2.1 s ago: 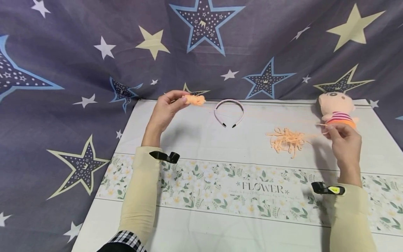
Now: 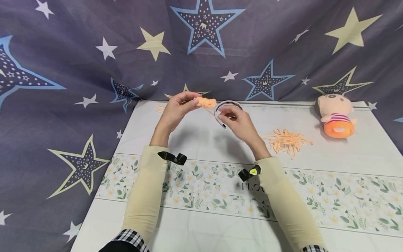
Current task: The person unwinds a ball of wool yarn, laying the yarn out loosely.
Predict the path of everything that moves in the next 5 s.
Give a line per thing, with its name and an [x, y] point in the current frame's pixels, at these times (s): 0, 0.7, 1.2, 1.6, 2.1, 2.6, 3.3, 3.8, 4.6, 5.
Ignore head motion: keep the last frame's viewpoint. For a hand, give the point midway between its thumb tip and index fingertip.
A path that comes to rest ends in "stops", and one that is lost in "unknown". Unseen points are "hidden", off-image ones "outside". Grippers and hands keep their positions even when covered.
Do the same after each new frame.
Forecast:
peach wool yarn ball: [206, 103] [207, 104] [205, 105] [205, 105] [202, 102] [200, 103] [199, 102] [197, 102] stops
left hand: [196, 99] [197, 100] [195, 101] [194, 101] [192, 100] [191, 99] [188, 99] [188, 99] [185, 98] [184, 98]
right hand: [216, 113] [208, 117] [220, 110] [227, 110] [235, 110] [247, 110] [263, 109] [278, 109] [304, 115] [311, 123]

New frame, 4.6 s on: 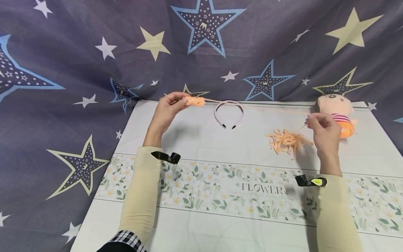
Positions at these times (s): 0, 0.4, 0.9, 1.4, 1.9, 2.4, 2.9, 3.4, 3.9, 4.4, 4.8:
peach wool yarn ball: [195, 102] [195, 101] [194, 101] [194, 101] [199, 101] [201, 102] [203, 103] [204, 103] [204, 104] [201, 101] [200, 102]
left hand: [185, 98] [184, 98] [184, 98] [184, 97] [189, 98] [192, 98] [193, 99] [193, 100] [193, 100] [191, 98] [190, 99]
right hand: [304, 115] [311, 123] [316, 132] [309, 138] [305, 134] [280, 117] [240, 111] [213, 114] [211, 118] [220, 118] [232, 114]

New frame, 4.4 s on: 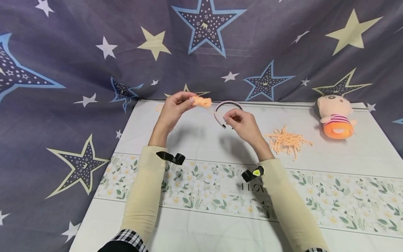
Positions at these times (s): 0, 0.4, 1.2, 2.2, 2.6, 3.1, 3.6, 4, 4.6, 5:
peach wool yarn ball: [201, 102] [200, 102] [198, 102] [196, 101] [194, 101] [193, 101] [192, 100] stops
left hand: [192, 98] [191, 99] [188, 99] [186, 98] [184, 98] [182, 98] [182, 97] stops
right hand: [221, 118] [233, 114] [251, 112] [277, 113] [287, 113] [305, 117] [322, 121] [334, 124] [344, 129] [321, 134]

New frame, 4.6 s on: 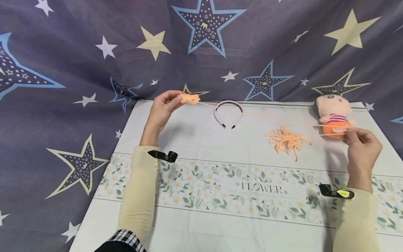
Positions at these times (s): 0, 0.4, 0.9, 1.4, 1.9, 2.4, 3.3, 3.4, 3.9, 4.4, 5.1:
peach wool yarn ball: [190, 99] [190, 99] [192, 100] [195, 100] [197, 101] [198, 102] [198, 102] [198, 103] [198, 104] [196, 101] [195, 102]
left hand: [179, 96] [179, 96] [181, 96] [185, 97] [186, 98] [188, 99] [188, 99] [188, 99] [188, 100] [186, 98] [184, 99]
right hand: [343, 129] [321, 133] [306, 134] [280, 119] [240, 111] [211, 114] [217, 118] [220, 116] [229, 109] [237, 112] [255, 109]

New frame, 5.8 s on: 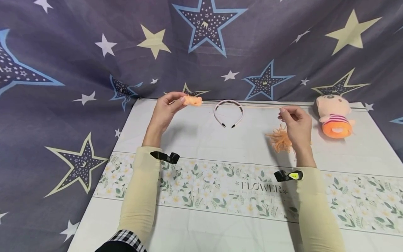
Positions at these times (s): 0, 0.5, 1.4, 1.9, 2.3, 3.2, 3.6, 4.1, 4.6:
peach wool yarn ball: [192, 101] [190, 101] [186, 101] [182, 99] [180, 96] [184, 98] [189, 100] [199, 105] [202, 107]
left hand: [182, 97] [180, 97] [175, 97] [171, 95] [169, 93] [172, 94] [179, 96] [188, 101] [192, 104]
right hand: [276, 110] [287, 111] [307, 120] [320, 125] [330, 128] [308, 138] [296, 126] [250, 110] [214, 114]

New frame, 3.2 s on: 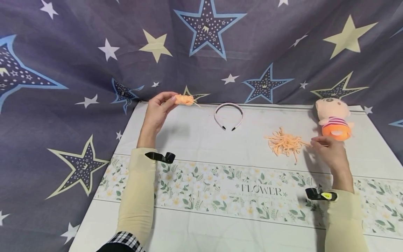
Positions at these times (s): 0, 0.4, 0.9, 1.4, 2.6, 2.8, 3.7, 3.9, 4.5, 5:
peach wool yarn ball: [184, 100] [190, 102] [199, 107] [202, 109] [198, 106] [197, 107] [193, 104] [192, 105] [188, 104] [185, 101]
left hand: [173, 96] [180, 98] [189, 103] [192, 106] [188, 103] [187, 103] [183, 102] [181, 101] [178, 100] [174, 98]
right hand: [308, 140] [296, 128] [250, 112] [214, 116] [237, 110] [245, 109] [281, 110] [290, 112] [314, 119] [333, 127]

